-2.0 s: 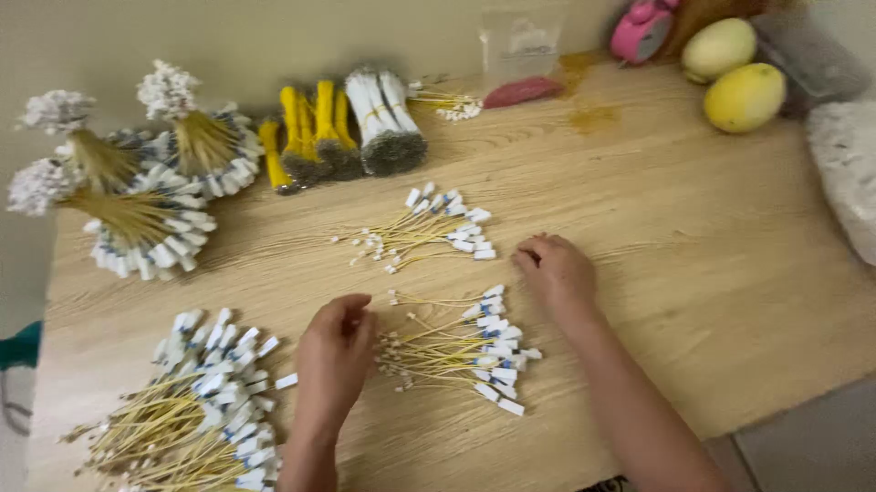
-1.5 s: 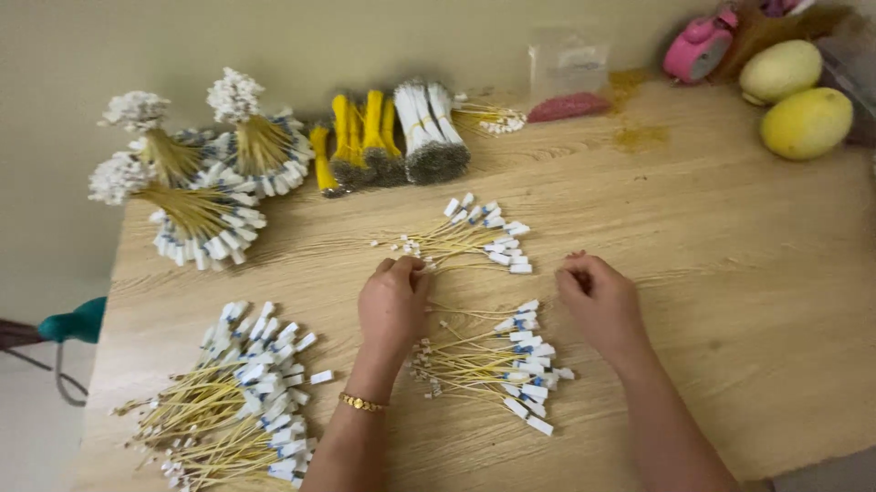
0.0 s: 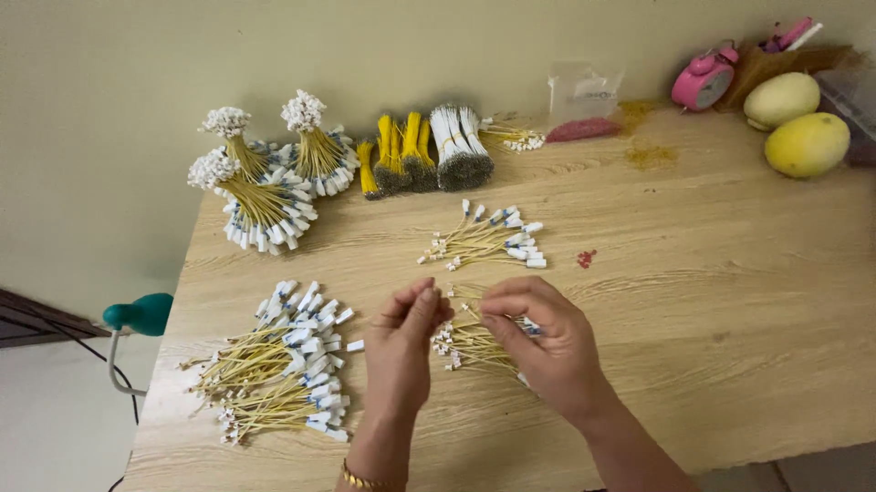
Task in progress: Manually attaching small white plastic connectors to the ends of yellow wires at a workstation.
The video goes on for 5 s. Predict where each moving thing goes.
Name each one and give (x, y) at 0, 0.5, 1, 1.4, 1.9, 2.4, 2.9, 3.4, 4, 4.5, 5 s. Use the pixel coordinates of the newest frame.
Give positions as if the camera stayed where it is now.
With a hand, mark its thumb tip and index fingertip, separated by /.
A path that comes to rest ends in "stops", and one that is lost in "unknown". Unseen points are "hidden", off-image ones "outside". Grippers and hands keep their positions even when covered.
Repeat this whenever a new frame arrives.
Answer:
yellow wire with white connectors: (472, 301) (498, 323) (508, 339) (511, 347) (511, 347) hidden hidden hidden hidden hidden hidden
yellow wire with white connectors: hidden hidden hidden hidden hidden hidden (460, 250) (481, 271) (500, 300) (502, 336) (504, 344)
left hand: (426, 296)/(432, 284) (456, 335)/(448, 315) (462, 344)/(457, 325) (463, 347)/(460, 327) (469, 350)/(470, 333) (437, 291)/(427, 278) (430, 274)/(425, 271) (440, 288)/(436, 283) (450, 333)/(447, 316) (458, 343)/(455, 323) (455, 342)/(452, 321)
right hand: (486, 322)/(482, 313) (477, 338)/(474, 327) (481, 346)/(482, 340) (479, 351)/(478, 344) (489, 350)/(483, 344) (594, 277)/(602, 272) (584, 273)/(594, 270) (534, 307)/(529, 300) (472, 336)/(469, 326) (472, 342)/(475, 334) (476, 349)/(469, 338)

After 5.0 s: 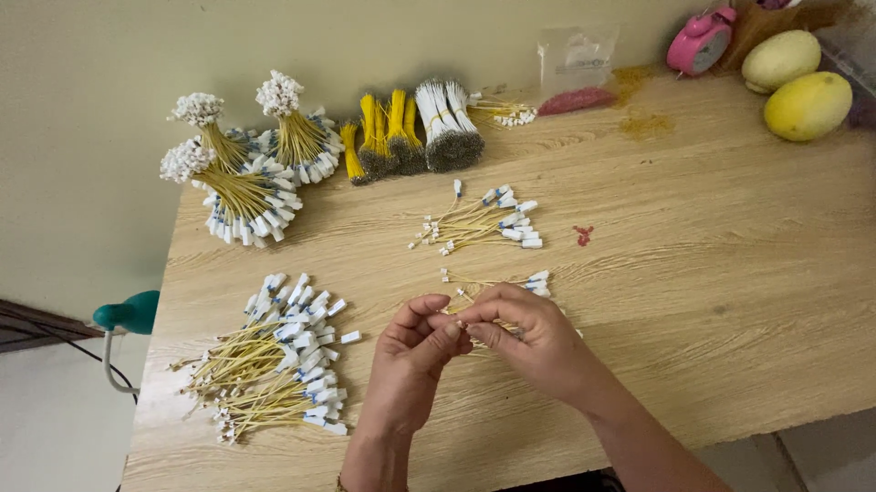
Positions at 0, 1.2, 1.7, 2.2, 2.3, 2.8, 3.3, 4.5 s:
yellow wire with white connectors: (445, 217) (472, 225) (466, 226) (386, 237) (380, 234) (460, 275) (492, 299) (498, 312)
left hand: (451, 325)/(446, 305) (447, 254)/(438, 247) (439, 249)/(428, 249) (367, 259)/(362, 253) (354, 264)/(350, 258) (399, 299)/(398, 290) (442, 320)/(444, 309) (446, 329)/(443, 314)
right hand: (472, 331)/(464, 321) (611, 242)/(615, 244) (610, 260)/(618, 255) (605, 245)/(608, 241) (615, 246)/(615, 244) (585, 240)/(592, 239) (562, 279)/(566, 277) (476, 337)/(471, 327)

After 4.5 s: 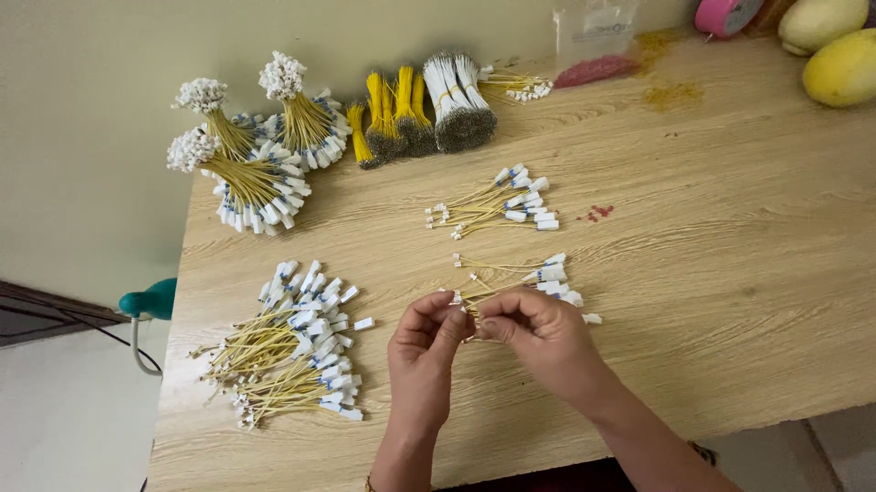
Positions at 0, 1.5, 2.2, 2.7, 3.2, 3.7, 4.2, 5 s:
yellow wire with white connectors: (509, 298) (513, 318) hidden hidden hidden hidden hidden hidden
yellow wire with white connectors: hidden hidden hidden (511, 218) (497, 215) (475, 178) (488, 285) (508, 311)
left hand: (456, 315)/(453, 300) (462, 325)/(456, 298) (445, 232)/(444, 220) (483, 228)/(473, 227) (468, 230)/(462, 231) (436, 226)/(434, 222) (433, 297)/(435, 289) (463, 324)/(453, 298)
right hand: (487, 324)/(481, 313) (486, 326)/(473, 323) (585, 264)/(577, 252) (592, 223)/(595, 219) (578, 214)/(586, 216) (552, 266)/(549, 260) (484, 309)/(476, 301) (476, 327)/(467, 311)

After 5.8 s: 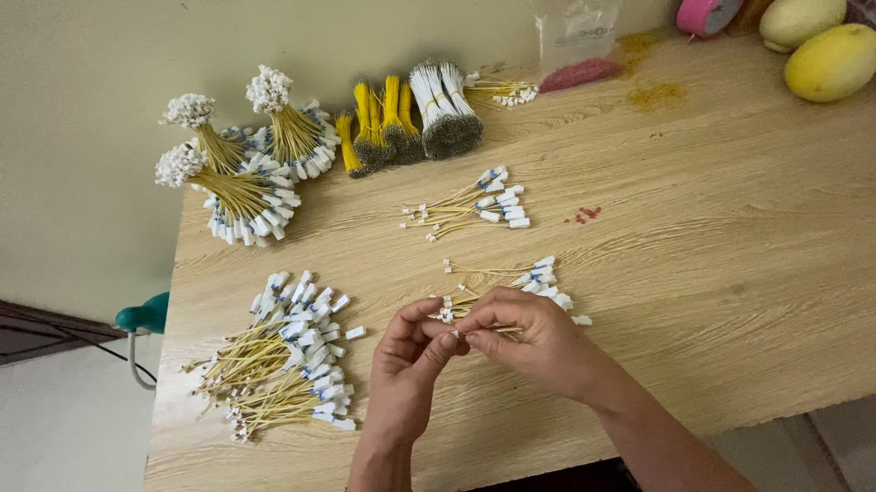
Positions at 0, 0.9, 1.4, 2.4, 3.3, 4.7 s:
yellow wire with white connectors: hidden (492, 219) (490, 227) (488, 277) (494, 301) (498, 321)
left hand: (451, 337)/(442, 305) (439, 272)/(428, 260) (445, 244)/(438, 241) (437, 295)/(439, 288) (435, 318)/(430, 297) (459, 328)/(448, 293)
right hand: (471, 341)/(461, 335) (577, 228)/(585, 221) (576, 228)/(587, 226) (486, 303)/(481, 298) (459, 320)/(459, 312) (470, 328)/(462, 324)

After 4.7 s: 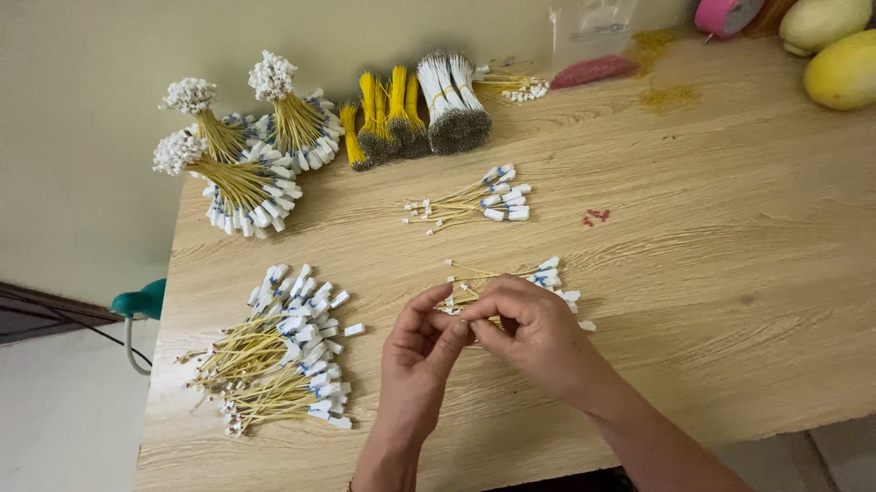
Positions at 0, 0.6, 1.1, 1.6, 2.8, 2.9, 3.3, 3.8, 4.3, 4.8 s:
yellow wire with white connectors: hidden (474, 227) (492, 225) (487, 265) (517, 287) (517, 287) (526, 313) (526, 320) (516, 322) hidden
left hand: (462, 327)/(452, 290) (441, 242)/(433, 234) (453, 243)/(444, 239) (447, 285)/(441, 274) (463, 318)/(456, 293) (465, 320)/(457, 294) (474, 326)/(468, 298) (469, 323)/(463, 295) (475, 328)/(471, 301) (417, 236)/(412, 219)
right hand: (474, 327)/(466, 322) (633, 248)/(634, 237) (618, 240)/(626, 235) (634, 240)/(636, 238) (483, 319)/(475, 306) (482, 319)/(476, 307) (485, 325)/(484, 315) (490, 327)/(484, 321) (485, 327)/(476, 322) (627, 249)/(628, 239)

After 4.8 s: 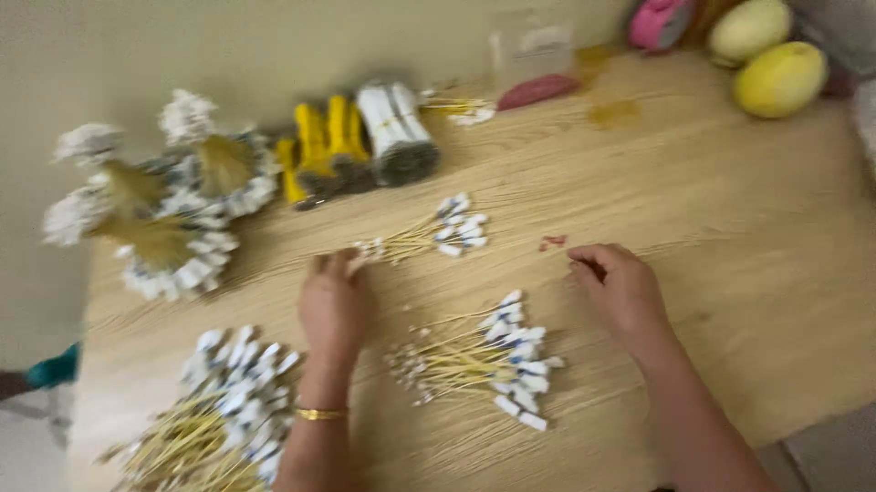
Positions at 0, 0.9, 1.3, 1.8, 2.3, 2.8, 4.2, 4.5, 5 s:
yellow wire with white connectors: hidden (406, 272) (407, 312) (443, 320) (444, 355) (455, 375) hidden hidden hidden
left hand: (358, 271)/(352, 253) (368, 284)/(363, 276) (359, 332)/(361, 328) (374, 360)/(377, 347) (390, 379)/(392, 364) (402, 392)/(395, 375) (392, 337)/(381, 324) (398, 287)/(392, 274) (371, 255)/(365, 243)
right hand: (574, 268)/(574, 257) (577, 261)/(573, 250) (553, 263)/(558, 248) (448, 362)/(439, 355) (415, 386)/(411, 375) (415, 394)/(415, 379) (553, 276)/(562, 268) (543, 268)/(548, 255) (551, 271)/(559, 263)

